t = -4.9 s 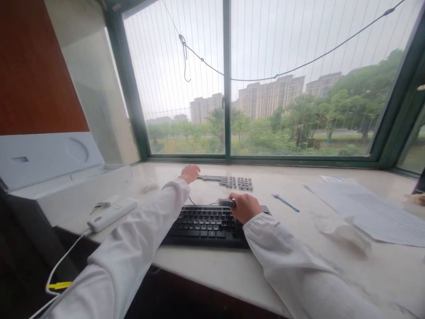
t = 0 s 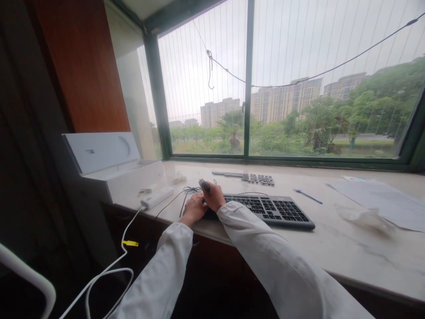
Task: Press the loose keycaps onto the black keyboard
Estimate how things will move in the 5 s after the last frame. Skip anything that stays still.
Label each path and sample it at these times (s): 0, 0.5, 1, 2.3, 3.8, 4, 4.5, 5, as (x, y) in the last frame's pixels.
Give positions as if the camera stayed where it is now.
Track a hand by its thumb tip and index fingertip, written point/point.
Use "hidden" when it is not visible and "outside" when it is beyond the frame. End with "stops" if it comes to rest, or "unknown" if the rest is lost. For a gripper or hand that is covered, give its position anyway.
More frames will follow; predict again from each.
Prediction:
dark grey keycap puller: (205, 186) (211, 185) (210, 186) (239, 189) (284, 194) stops
small dark keycap: hidden hidden (201, 194) hidden (221, 173) (220, 174) (218, 175) (215, 174)
left hand: (208, 203)/(208, 201) (210, 201)/(209, 199) (204, 193)/(203, 192) (206, 199)/(207, 195) (228, 172)/(228, 170) (224, 175)/(225, 172) stops
right hand: (202, 187)/(204, 193) (207, 184)/(208, 190) (207, 189)/(211, 194) (243, 190)/(245, 192) (285, 195)/(288, 200) stops

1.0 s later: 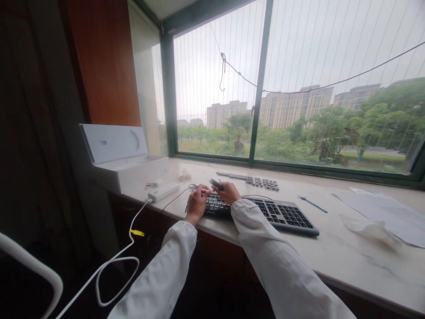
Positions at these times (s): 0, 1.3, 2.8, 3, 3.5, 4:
dark grey keycap puller: (216, 185) (245, 191) (289, 199) stops
small dark keycap: (205, 193) hidden (225, 174) (224, 175) (222, 176) (219, 175)
left hand: (210, 192)/(209, 190) (211, 197)/(213, 194) (234, 173)/(234, 171) (229, 176)/(230, 173) stops
right hand: (213, 188)/(216, 192) (248, 192)/(250, 194) (290, 200)/(292, 206) stops

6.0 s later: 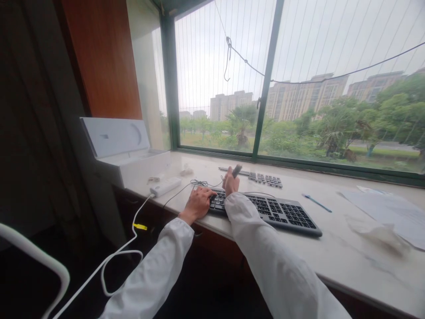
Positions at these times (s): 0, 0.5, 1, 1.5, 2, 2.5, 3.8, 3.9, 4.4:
dark grey keycap puller: (261, 179) (233, 174) (221, 174) (209, 180) (211, 181) (208, 183) (201, 187) (207, 185) (223, 187)

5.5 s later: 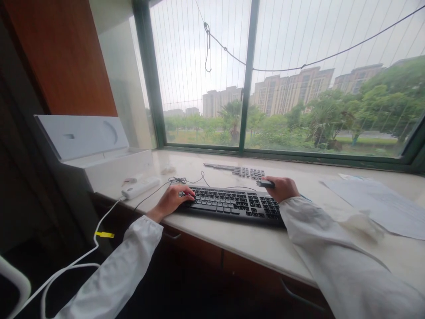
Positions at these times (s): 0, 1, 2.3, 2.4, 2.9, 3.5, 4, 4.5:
small dark keycap: (193, 197) (205, 179) (211, 165) (211, 166) (212, 166) (212, 165) (205, 165) (205, 165)
left hand: (195, 198)/(194, 197) (207, 180)/(208, 178) (212, 168)/(212, 166) (212, 167)/(212, 166) (212, 167)/(212, 165) (213, 167)/(213, 165) (209, 163)/(207, 162) (205, 165)/(203, 165)
right hand: (263, 183)/(263, 181) (261, 184)/(260, 184) (261, 183)/(264, 189) (261, 183)/(264, 189) (262, 183)/(264, 190) (261, 183)/(262, 189) (261, 184)/(261, 187) (265, 184)/(264, 185)

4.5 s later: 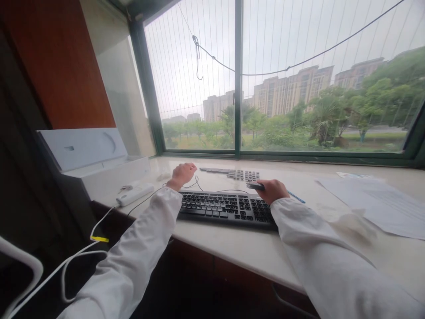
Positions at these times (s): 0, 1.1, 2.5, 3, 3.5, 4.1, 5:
dark grey keycap puller: (256, 186) (232, 167) (176, 179) (172, 182) (167, 183) (214, 172) (247, 185)
left hand: (197, 169)/(195, 170) (175, 201)/(182, 199) stops
right hand: (255, 186)/(256, 187) (220, 169)/(225, 179) (170, 179)/(176, 188) (167, 182)/(172, 191) (160, 181)/(167, 192) (207, 171)/(213, 177) (247, 186)/(244, 182)

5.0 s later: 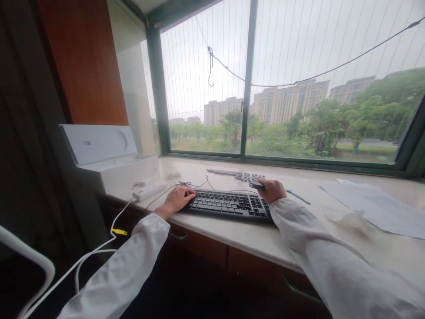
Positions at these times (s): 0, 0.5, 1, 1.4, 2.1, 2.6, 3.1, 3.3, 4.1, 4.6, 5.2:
dark grey keycap puller: (257, 185) (254, 187) (253, 188) (253, 188) (256, 189) (256, 189) (255, 189) (255, 189) (259, 186) (258, 184) (208, 171)
small dark keycap: hidden hidden (196, 195) (200, 178) (211, 170) stops
left hand: (195, 195)/(195, 195) (201, 196)/(202, 192) (200, 195)/(202, 194) (204, 177)/(203, 176) (213, 171)/(213, 170) (213, 172)/(213, 171) (213, 172)/(214, 169) (214, 168)/(214, 166) (192, 187)/(195, 188) (183, 195)/(193, 193) (183, 195)/(192, 195)
right hand: (258, 186)/(254, 183) (256, 187)/(253, 186) (255, 188)/(252, 186) (256, 188)/(252, 186) (257, 187)/(257, 190) (255, 185)/(257, 190) (256, 186)/(257, 191) (256, 186)/(256, 189) (259, 186)/(257, 186) (254, 183)/(254, 183) (201, 171)/(199, 176)

